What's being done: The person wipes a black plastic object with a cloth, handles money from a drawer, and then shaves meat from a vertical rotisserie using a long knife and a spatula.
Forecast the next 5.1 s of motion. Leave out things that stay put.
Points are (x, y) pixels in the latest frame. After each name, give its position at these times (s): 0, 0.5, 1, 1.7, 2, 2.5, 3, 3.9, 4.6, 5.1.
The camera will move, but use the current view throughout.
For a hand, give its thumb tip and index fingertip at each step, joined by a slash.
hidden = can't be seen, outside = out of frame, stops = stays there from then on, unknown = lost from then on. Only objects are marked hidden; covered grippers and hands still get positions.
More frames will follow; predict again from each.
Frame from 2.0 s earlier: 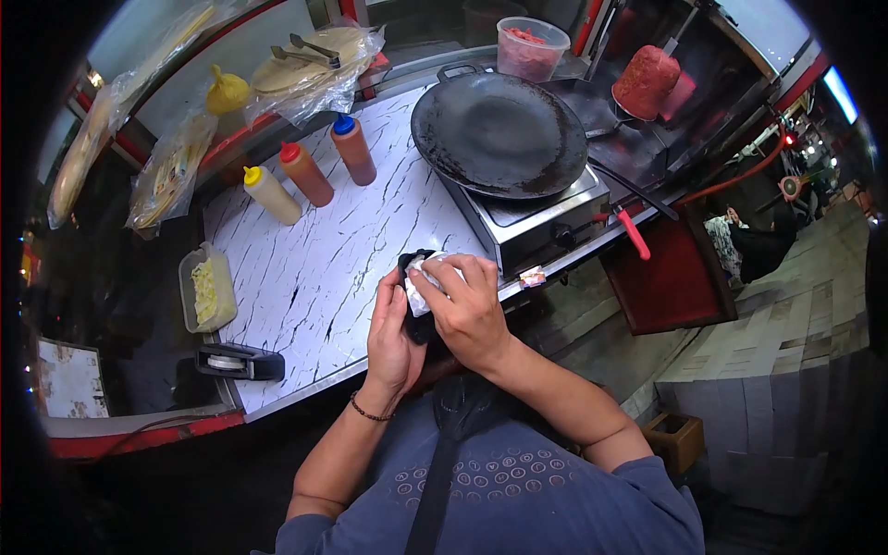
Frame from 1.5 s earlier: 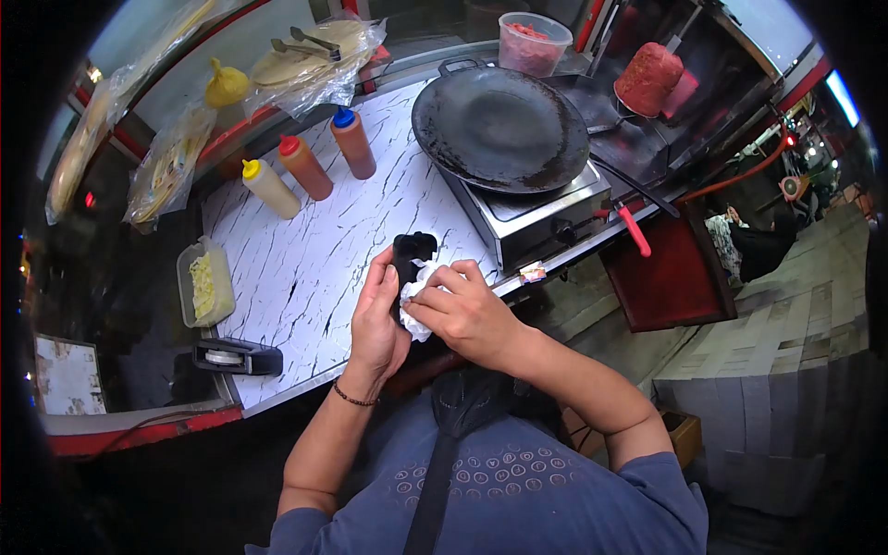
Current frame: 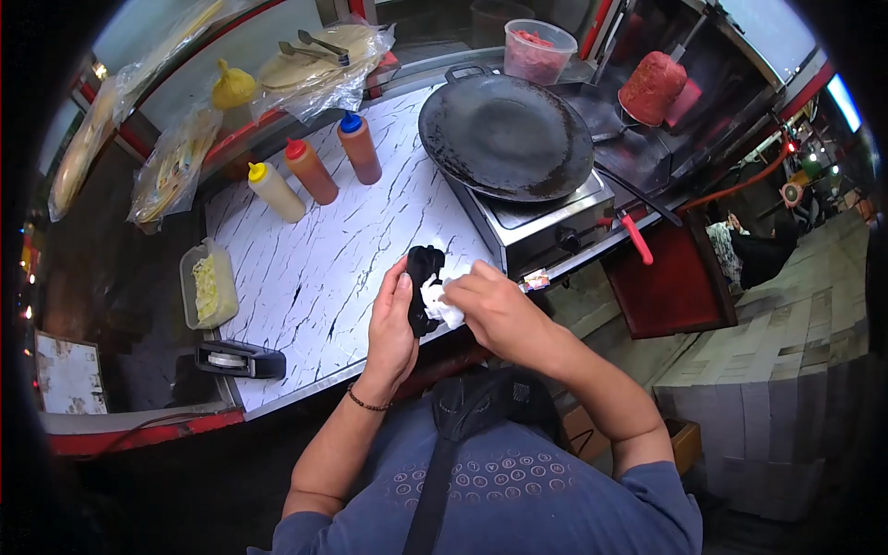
black plastic container: (422, 290) (429, 290) (430, 294) (419, 302) (429, 307) (438, 319) (433, 307) (615, 293) (650, 293) (647, 309)
crumpled white tissue: (440, 301) (437, 275) (441, 269) (520, 303) (518, 288) (442, 303) (529, 321) (626, 300) (662, 293) (659, 287)
left hand: (403, 272)/(417, 252) (417, 276)/(422, 255) (412, 271)/(426, 251) (392, 279)/(423, 262) (403, 287)/(435, 274) (422, 297)/(437, 273) (408, 288)/(437, 264) (609, 292)/(607, 270) (648, 290)/(645, 272) (642, 296)/(638, 278)
right hand: (462, 310)/(455, 305) (441, 288)/(443, 282) (447, 284)/(443, 274) (524, 297)/(517, 277) (526, 294)/(522, 278) (465, 308)/(456, 301) (539, 313)/(528, 278) (627, 317)/(629, 310) (665, 306)/(665, 302) (663, 296)/(662, 294)

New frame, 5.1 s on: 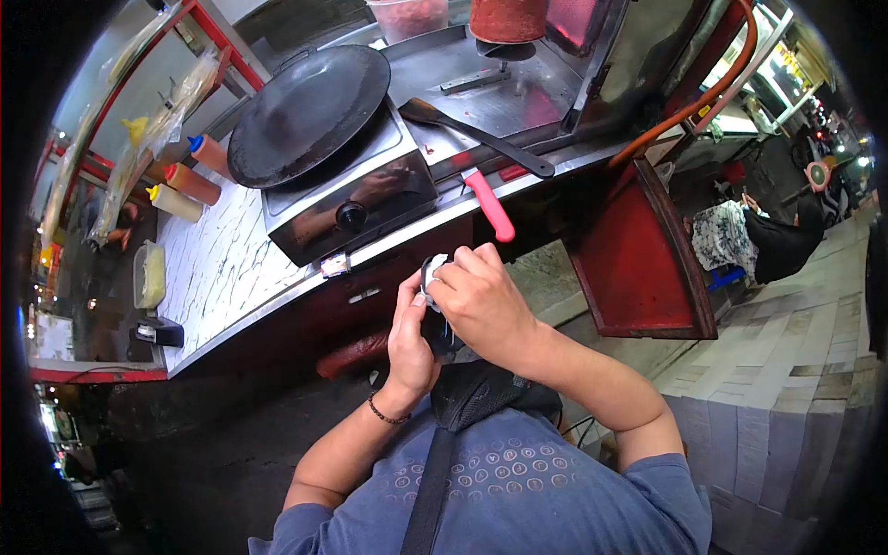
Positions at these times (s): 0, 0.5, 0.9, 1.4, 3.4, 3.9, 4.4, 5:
black plastic container: (437, 311) (397, 305) (360, 341) (325, 476) hidden hidden hidden (95, 330)
crumpled white tissue: (431, 277) (540, 300) (518, 354) (464, 315) hidden hidden hidden hidden
left hand: (416, 291)/(430, 262) (372, 293)/(397, 262) (368, 340)/(363, 319) (324, 460)/(331, 466) unknown
right hand: (440, 293)/(444, 290) (555, 300)/(552, 287) (516, 345)/(514, 342) (477, 310)/(478, 316) unknown

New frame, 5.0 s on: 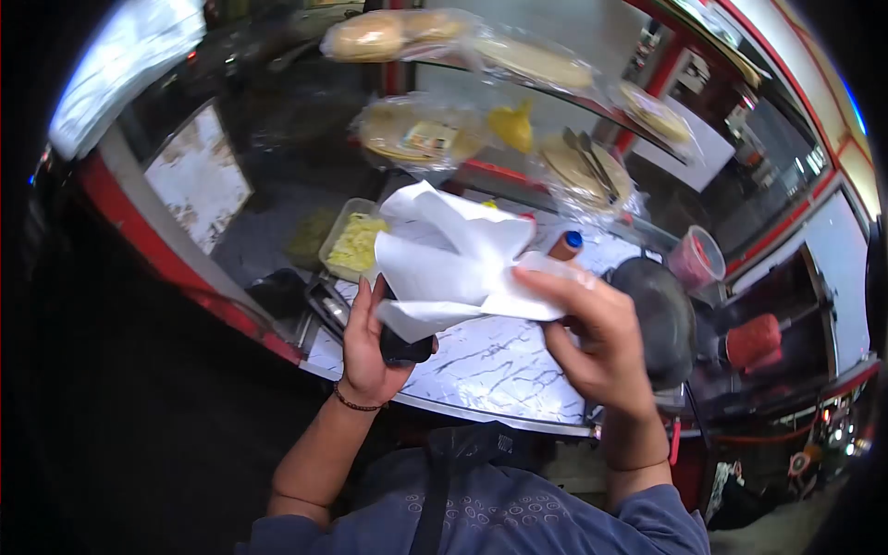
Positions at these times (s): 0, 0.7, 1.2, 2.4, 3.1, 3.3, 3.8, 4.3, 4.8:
black plastic container: (404, 337) (563, 405) (593, 396) (578, 402) (587, 370) (584, 368) (568, 407) (566, 399) (560, 380)
white tissue sheets: (461, 264) (588, 346) (613, 384) (621, 395) (573, 406) (571, 406) (600, 374) (582, 377) (613, 373)
left hand: (358, 276)/(415, 265) (555, 355)/(573, 331) (593, 371)/(607, 345) (570, 350)/(594, 334) (571, 347)/(588, 326) (569, 353)/(587, 329) (566, 366)/(586, 354) (572, 361)/(583, 343) (568, 347)/(588, 336)
right hand: (555, 314)/(528, 272) (585, 366)/(590, 358) (610, 413)/(610, 406) (637, 410)/(647, 406) (581, 418)/(585, 413) (572, 418)/(581, 415) (600, 393)/(606, 392) (593, 388)/(597, 385) (619, 389)/(625, 386)

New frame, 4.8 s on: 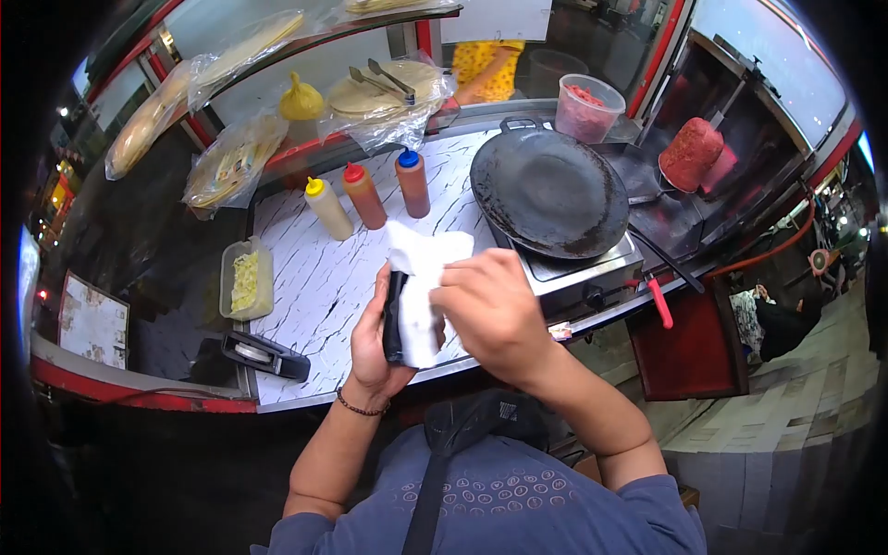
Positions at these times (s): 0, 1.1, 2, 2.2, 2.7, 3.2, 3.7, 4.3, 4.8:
black plastic container: (397, 316) (393, 313) (368, 261) (373, 269) (370, 286) (377, 264) (369, 276) (391, 283) (380, 272)
white tissue sheets: (422, 284) (379, 279) (375, 291) (383, 308) (409, 320) (386, 302) (412, 286) (407, 327) (398, 311)
left hand: (381, 279)/(408, 253) (359, 267)/(377, 239) (350, 260)/(359, 223) (360, 264)/(368, 231) (357, 267)/(363, 235) (352, 266)/(360, 227) (352, 282)/(341, 232) (382, 311)/(373, 253) (354, 290)/(359, 239)
right hand: (447, 298)/(449, 292) (391, 296)/(387, 289) (386, 296)/(386, 289) (392, 328)/(395, 321) (435, 315)/(432, 308) (393, 329)/(392, 318) (420, 299)/(418, 288) (410, 318)/(405, 311) (408, 331)/(403, 316)

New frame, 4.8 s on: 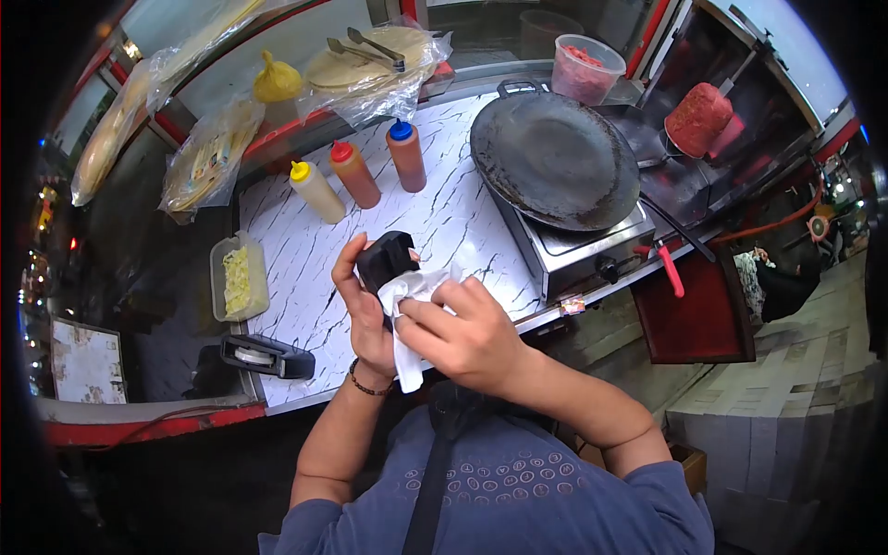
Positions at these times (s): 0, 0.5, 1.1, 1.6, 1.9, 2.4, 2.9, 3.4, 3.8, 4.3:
black plastic container: (387, 271) (367, 284) (365, 285) (391, 293) (402, 299) (394, 298) (403, 294) (420, 277) (411, 291) (416, 288)
white tissue sheets: (411, 312) (488, 254) (420, 296) (388, 295) (402, 282) (393, 279) (408, 294) (457, 266) (439, 287) (412, 292)
left hand: (360, 297)/(358, 232) (330, 286)/(334, 226) (326, 270)/(340, 217) (360, 272)/(374, 233) (361, 272)/(383, 236) (361, 266)/(384, 241) (374, 266)/(386, 240) (424, 291)/(411, 247) (433, 310)/(389, 237) (411, 311)/(379, 234)
right hand: (424, 333)/(418, 318) (478, 271)/(481, 243) (441, 316)/(426, 292) (405, 305)/(399, 285) (423, 284)/(421, 270) (416, 282)/(411, 264) (423, 293)/(412, 281) (438, 274)/(444, 270) (448, 302)/(432, 278) (436, 305)/(421, 286)

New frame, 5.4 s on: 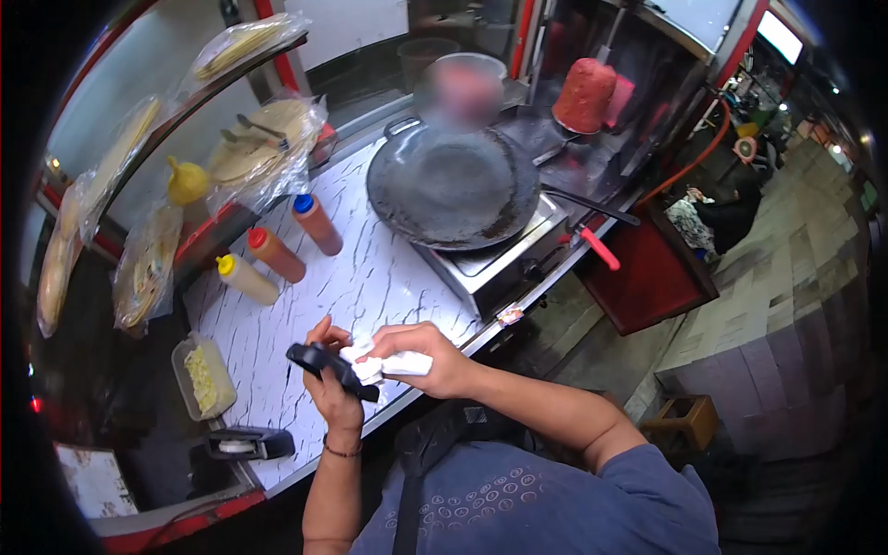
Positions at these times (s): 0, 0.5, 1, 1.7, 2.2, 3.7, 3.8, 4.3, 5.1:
black plastic container: (332, 372) (338, 356) (337, 381) (333, 409) (305, 394) (339, 373) (339, 375) (331, 346) (330, 363)
white tissue sheets: (382, 362) (385, 334) (358, 352) (385, 347) (371, 340) (347, 335) (361, 309) (345, 384) (361, 332)
left hand: (322, 351)/(324, 312) (330, 336)/(329, 287) (304, 361)/(353, 336) (285, 412)/(339, 351) (272, 382)/(303, 326) (301, 337)/(326, 320) (306, 345)/(329, 317) (297, 335)/(340, 321) (296, 338)/(332, 323)
right hand: (383, 376)/(370, 364) (393, 353)/(367, 328) (369, 380)/(341, 346) (395, 375)/(362, 355) (384, 360)/(349, 344) (358, 351)/(335, 332) (361, 322)/(346, 302) (356, 386)/(340, 373) (360, 339)/(349, 317)

